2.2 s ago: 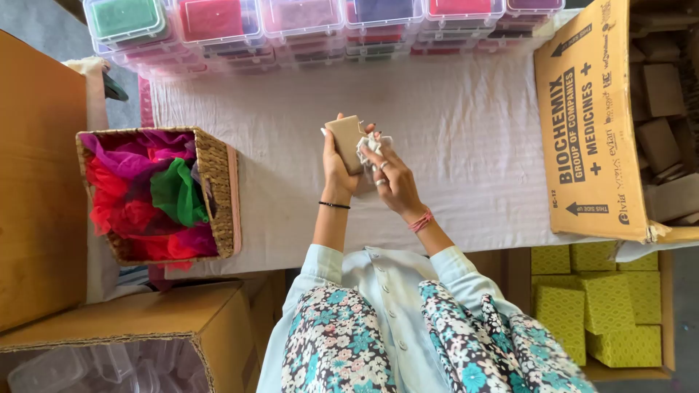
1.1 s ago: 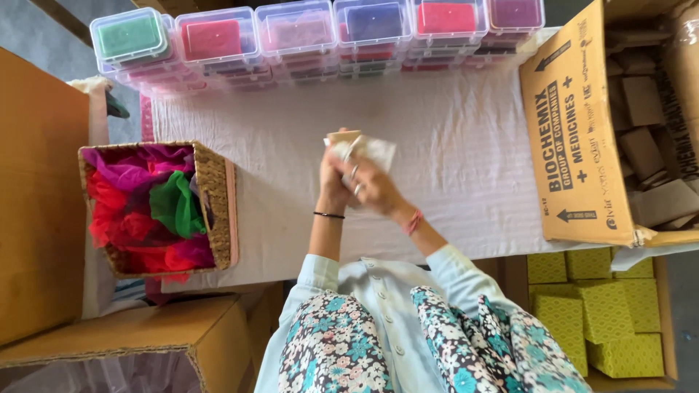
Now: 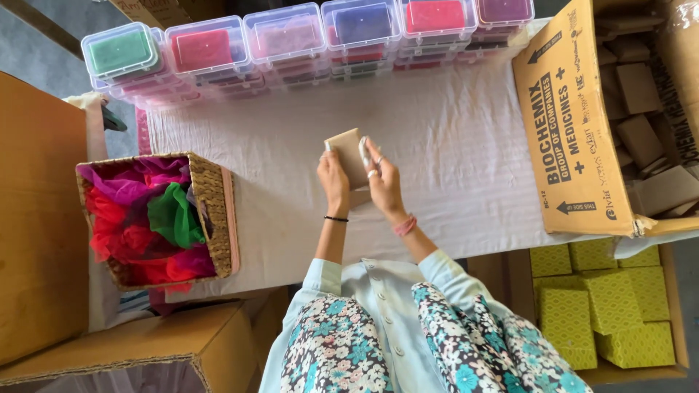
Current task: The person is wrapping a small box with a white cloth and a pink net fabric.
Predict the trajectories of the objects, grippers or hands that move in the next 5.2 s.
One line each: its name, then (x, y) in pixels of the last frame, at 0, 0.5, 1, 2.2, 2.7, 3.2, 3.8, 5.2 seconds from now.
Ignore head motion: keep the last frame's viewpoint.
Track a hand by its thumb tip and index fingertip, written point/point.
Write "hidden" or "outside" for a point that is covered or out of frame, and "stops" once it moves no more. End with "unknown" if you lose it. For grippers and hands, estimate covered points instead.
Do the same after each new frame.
flat brown cardboard box: (349, 158) (349, 140) (342, 148) (351, 146) (355, 155) (359, 153) (346, 154) (342, 153)
white cloth: (366, 153) (352, 149) (367, 158) (386, 156) (368, 169) (366, 125) (378, 167) (360, 160)
left hand: (328, 148)/(342, 157) (342, 146)/(364, 142) (326, 141)/(348, 135) (337, 146)/(352, 146) (340, 153)/(330, 149) (349, 145)/(372, 140) (324, 144)/(354, 136) (321, 153)/(333, 152)
right hand: (370, 163)/(367, 139) (352, 158)/(347, 135) (374, 160)/(365, 138) (402, 137)/(398, 124) (368, 173)/(372, 147) (368, 142)/(369, 114) (391, 176)/(373, 159) (365, 184)/(362, 159)

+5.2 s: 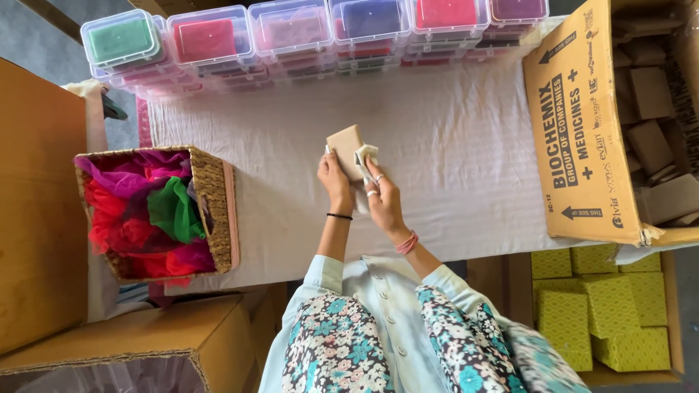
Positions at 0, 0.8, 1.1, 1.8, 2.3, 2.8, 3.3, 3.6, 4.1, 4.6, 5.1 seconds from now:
flat brown cardboard box: (347, 151) (354, 135) (363, 155) (358, 133) (371, 159) (379, 154) (377, 159) (343, 137) (360, 157) (348, 149) (357, 165)
white cloth: (366, 158) (356, 153) (371, 127) (369, 153) (367, 124) (382, 131) (393, 135) (360, 154) (360, 140) (372, 145) (366, 138)
left hand: (327, 150)/(338, 149) (341, 140)/(366, 133) (353, 141)/(371, 132) (341, 138)/(371, 132) (378, 154)/(373, 161) (384, 160)/(375, 162) (364, 142)/(368, 149) (335, 140)/(330, 135) (336, 134)/(375, 130) (324, 135)/(353, 130) (327, 136)/(371, 130)
right hand: (371, 183)/(368, 158) (361, 179)/(357, 153) (374, 150)/(371, 123) (374, 188)/(355, 164) (382, 140)/(371, 122) (391, 118)/(387, 130) (412, 119)/(398, 119) (366, 157)/(360, 150) (373, 162)/(369, 142) (381, 168)/(377, 144) (369, 160)/(354, 133)

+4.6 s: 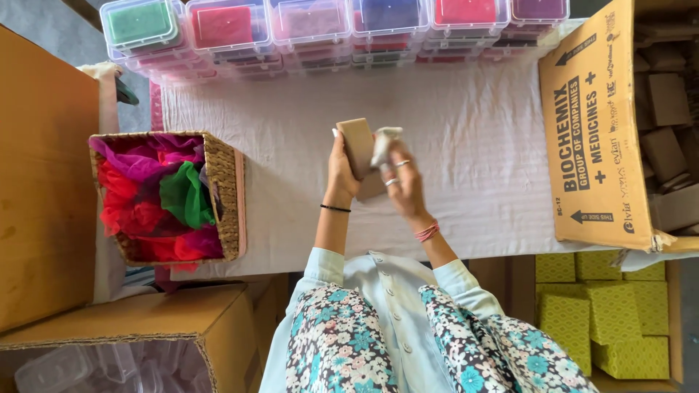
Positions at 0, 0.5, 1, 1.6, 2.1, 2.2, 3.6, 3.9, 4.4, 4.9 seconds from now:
flat brown cardboard box: (358, 147) (368, 164) (371, 150) (350, 146) (361, 136) (362, 135) (355, 160) (325, 158) (313, 167) (316, 178)
white cloth: (383, 144) (378, 137) (389, 146) (356, 161) (374, 147) (375, 153) (374, 168) (416, 189) (417, 186) (412, 190)
left hand: (335, 132)/(365, 128) (339, 133)/(382, 129) (349, 134)/(369, 139) (338, 143)/(345, 130) (344, 134)/(362, 119) (342, 134)/(364, 119) (333, 150)/(355, 148) (305, 142)/(313, 147) (324, 172)/(297, 150) (407, 168)/(401, 161)
right hand: (392, 167)/(389, 143) (380, 159)/(367, 131) (399, 159)/(393, 136) (364, 175)/(359, 152) (380, 172)/(370, 142) (374, 173)/(364, 146) (385, 186)/(368, 171) (431, 172)/(433, 157) (434, 176)/(425, 172) (426, 171)/(412, 172)

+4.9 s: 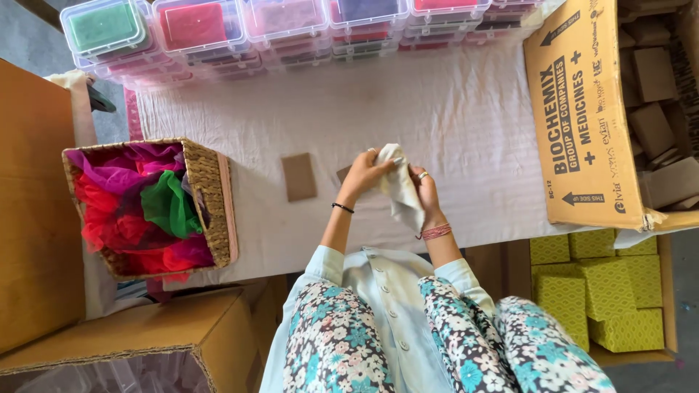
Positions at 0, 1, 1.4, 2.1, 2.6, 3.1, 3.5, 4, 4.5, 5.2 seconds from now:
flat brown cardboard box: (347, 175) (366, 173) (365, 154) (350, 131) (363, 132) (365, 148) (348, 142) stops
white cloth: (400, 183) (400, 180) (411, 144) (353, 141) (354, 138) (368, 124) (358, 156) (364, 155) (375, 163) (362, 133)
left hand: (393, 162)/(387, 155) (369, 183)/(358, 152) (374, 152)/(360, 134) (338, 133)/(363, 125) (330, 133)/(367, 125) (346, 131)/(374, 123) (329, 131)/(362, 125) (328, 127)/(357, 118) (326, 128)/(358, 120) (337, 138)/(334, 135)
right hand: (412, 163)/(398, 165) (407, 167)/(405, 161) (419, 163)/(416, 150) (361, 168)/(348, 139) (363, 152)/(352, 121) (372, 139)/(366, 111) (365, 173)/(350, 154) (373, 175)/(355, 153) (379, 181)/(358, 165) (369, 157)/(363, 143)

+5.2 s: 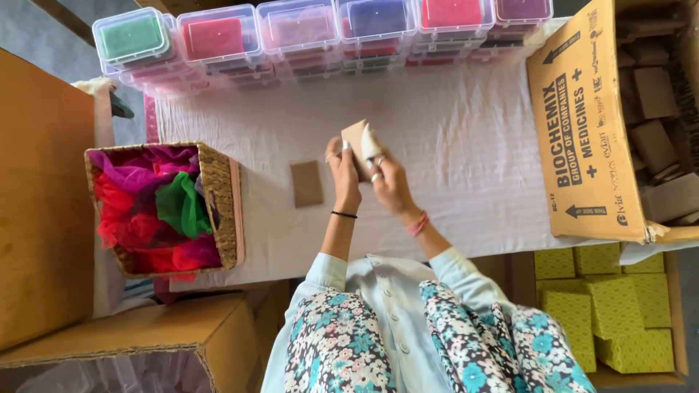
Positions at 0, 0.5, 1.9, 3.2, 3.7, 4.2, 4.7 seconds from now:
flat brown cardboard box: (356, 147) (358, 147) (369, 158) (365, 145) (355, 153) (360, 147) (364, 138)
white cloth: (370, 143) (370, 150) (377, 133) (373, 168) (382, 173) (375, 173) (375, 156)
left hand: (345, 148)/(342, 145) (336, 140)/(363, 131) (359, 139)/(377, 128) (322, 140)/(371, 129) (333, 139)/(359, 131) (340, 142)/(366, 135) (351, 139)/(374, 135)
right hand: (376, 167)/(370, 153) (378, 168)/(368, 145) (383, 142)/(370, 119) (379, 186)/(367, 167) (387, 191)/(370, 174) (379, 186)/(365, 165) (377, 179)/(367, 153)

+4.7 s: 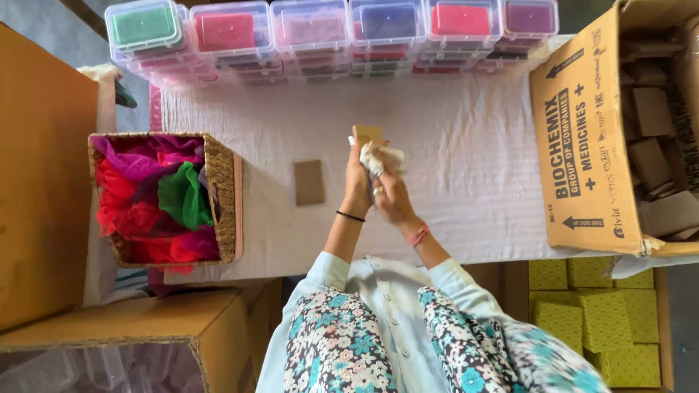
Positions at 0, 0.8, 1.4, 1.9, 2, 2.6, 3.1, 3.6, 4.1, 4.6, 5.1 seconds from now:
flat brown cardboard box: (368, 141) (368, 155) (371, 160) (371, 155) (356, 150) (359, 155) (378, 163) (384, 159) (386, 160) (380, 163) (369, 151)
white cloth: (379, 158) (378, 139) (381, 135) (389, 132) (378, 158) (379, 168) (384, 140) (393, 132) (404, 131) (392, 137) (375, 172)
left hand: (355, 141)/(378, 138) (358, 145)/(375, 138) (352, 142)/(374, 136) (355, 142)/(369, 139) (342, 144)/(353, 142) (348, 147)/(346, 141) (369, 147)/(388, 141) (370, 146)/(389, 144) (374, 148)/(390, 147) (372, 148)/(391, 150) (350, 143)/(375, 142)
right hand: (380, 181)/(371, 155) (375, 165)/(371, 143) (395, 166)/(377, 140) (388, 153)/(386, 130) (383, 172)/(380, 150) (383, 185)/(376, 168) (392, 159)/(383, 136) (404, 150)/(394, 121) (412, 149)/(401, 123) (396, 164)/(391, 135) (377, 194)/(374, 170)

